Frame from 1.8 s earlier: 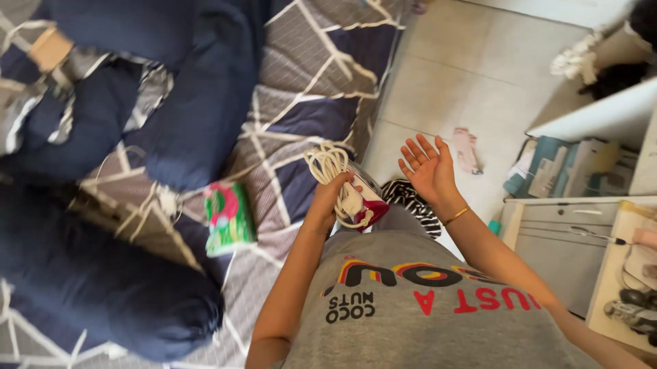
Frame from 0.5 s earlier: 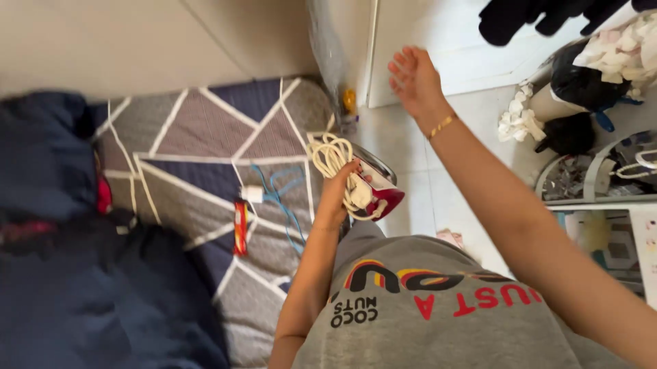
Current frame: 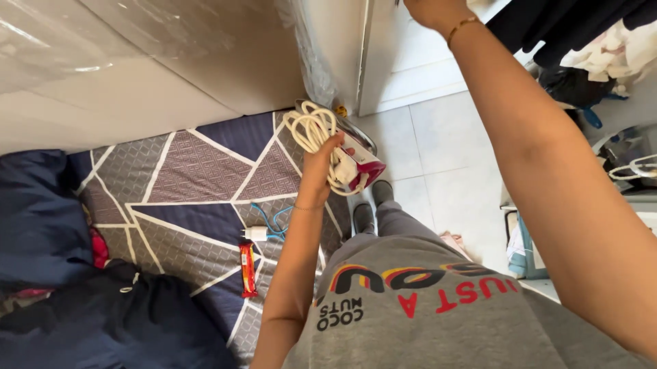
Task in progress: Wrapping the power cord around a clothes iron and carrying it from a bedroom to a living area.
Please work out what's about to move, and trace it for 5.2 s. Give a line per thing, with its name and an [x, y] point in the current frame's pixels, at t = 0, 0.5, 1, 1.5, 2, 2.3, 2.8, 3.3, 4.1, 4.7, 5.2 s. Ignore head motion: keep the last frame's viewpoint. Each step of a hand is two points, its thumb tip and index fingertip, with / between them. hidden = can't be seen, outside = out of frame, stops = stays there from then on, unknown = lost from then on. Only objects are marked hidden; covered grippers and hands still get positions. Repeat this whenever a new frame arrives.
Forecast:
pink and white clothes iron with cord: [349, 159] [367, 170] [401, 185] [457, 205] [524, 238] [558, 265] [575, 306] [554, 337] [496, 223] [461, 40] [460, 32]
white panelled door: [421, 56] [415, 68] [518, 101] [621, 172] outside outside outside stops
left hand: [339, 134]/[340, 134] [358, 144]/[361, 144] [406, 163]/[404, 163] [473, 189]/[470, 191] [544, 229]/[539, 228] [581, 257]/[575, 255] [604, 313]/[594, 309] [586, 355]/[578, 349] [524, 214]/[518, 213] [478, 25]/[473, 30] [473, 18]/[470, 25]
right hand: outside/[415, 6] [424, 13]/[433, 16] [486, 147]/[543, 121] [566, 207]/[618, 216] outside outside outside/[638, 368] outside [570, 318]/[567, 297] [565, 67]/[554, 59] [568, 65]/[559, 60]

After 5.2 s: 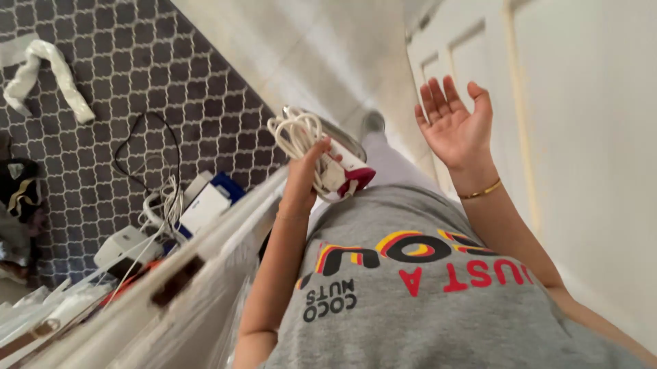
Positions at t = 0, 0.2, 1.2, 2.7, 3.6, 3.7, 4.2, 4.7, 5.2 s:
pink and white clothes iron with cord: [334, 161] [331, 100] outside outside outside outside outside outside outside
left hand: [325, 142]/[323, 138] [321, 96]/[321, 95] outside outside outside outside outside outside outside
right hand: [471, 84]/[449, 80] [472, 7]/[448, 10] outside outside outside outside outside outside outside

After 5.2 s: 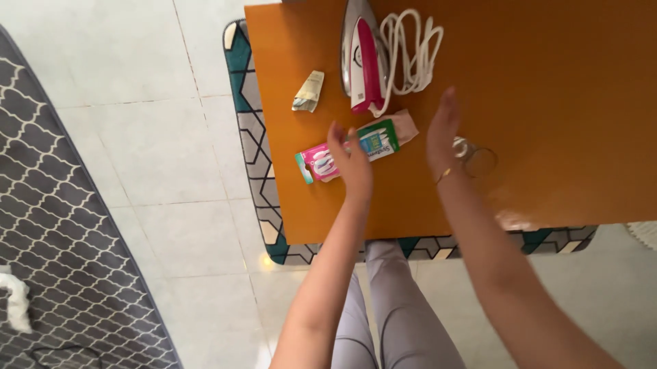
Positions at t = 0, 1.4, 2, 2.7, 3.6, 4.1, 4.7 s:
left hand: [352, 131]/[335, 123] outside/[263, 363] outside outside outside outside outside
right hand: [449, 92]/[451, 87] [274, 341]/[281, 304] outside outside outside outside outside

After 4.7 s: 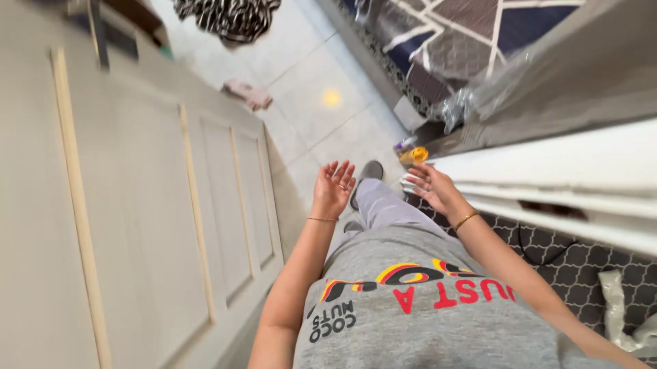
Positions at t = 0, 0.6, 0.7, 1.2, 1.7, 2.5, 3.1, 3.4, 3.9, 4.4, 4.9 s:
small clear and purple spray bottle: [406, 146] [406, 146] [406, 146] [406, 146] [405, 133] [404, 107] [411, 128] [412, 211] [437, 355] outside outside
left hand: [327, 164]/[335, 161] [306, 51]/[317, 52] [310, 25]/[321, 29] [363, 47]/[364, 55] [362, 80]/[365, 87] [381, 65]/[383, 69] [411, 110]/[433, 112] [417, 194]/[423, 203] [457, 342]/[447, 342] outside outside
right hand: [424, 164]/[413, 165] [449, 92]/[440, 93] [430, 88]/[423, 89] [386, 108]/[382, 108] [401, 137]/[400, 144] [408, 107]/[413, 108] [414, 126]/[425, 133] [415, 219]/[426, 225] outside outside outside

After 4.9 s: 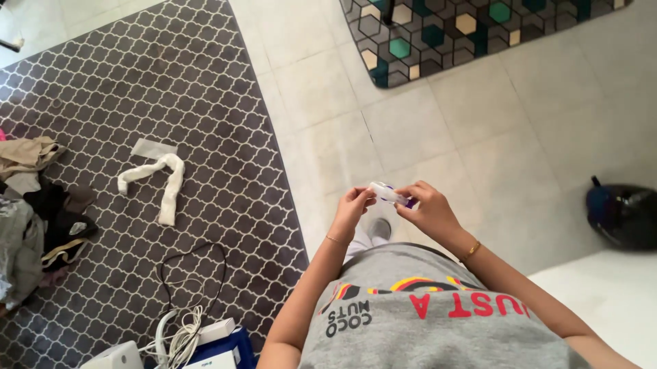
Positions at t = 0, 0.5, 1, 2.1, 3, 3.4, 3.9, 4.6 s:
small clear and purple spray bottle: [388, 195] [374, 102] [380, 3] outside outside outside outside outside
left hand: [369, 190]/[373, 192] [352, 93]/[357, 102] outside/[363, 6] outside outside outside outside outside
right hand: [397, 206]/[395, 194] [385, 88]/[383, 80] outside outside outside outside outside outside

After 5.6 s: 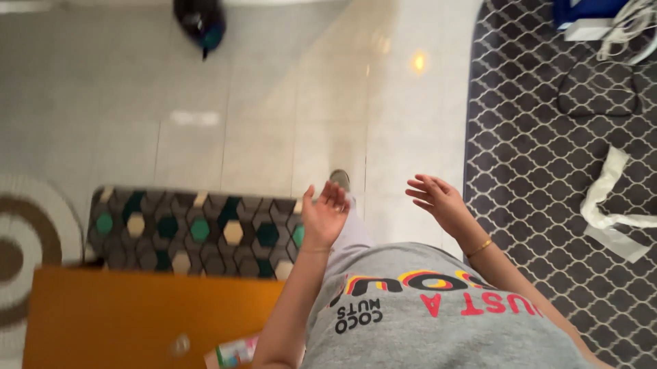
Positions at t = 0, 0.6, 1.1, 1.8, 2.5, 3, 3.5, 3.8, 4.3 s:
left hand: [312, 187]/[327, 185] outside outside outside outside outside outside outside outside
right hand: [428, 177]/[416, 176] [468, 20]/[452, 19] outside outside outside outside outside outside outside

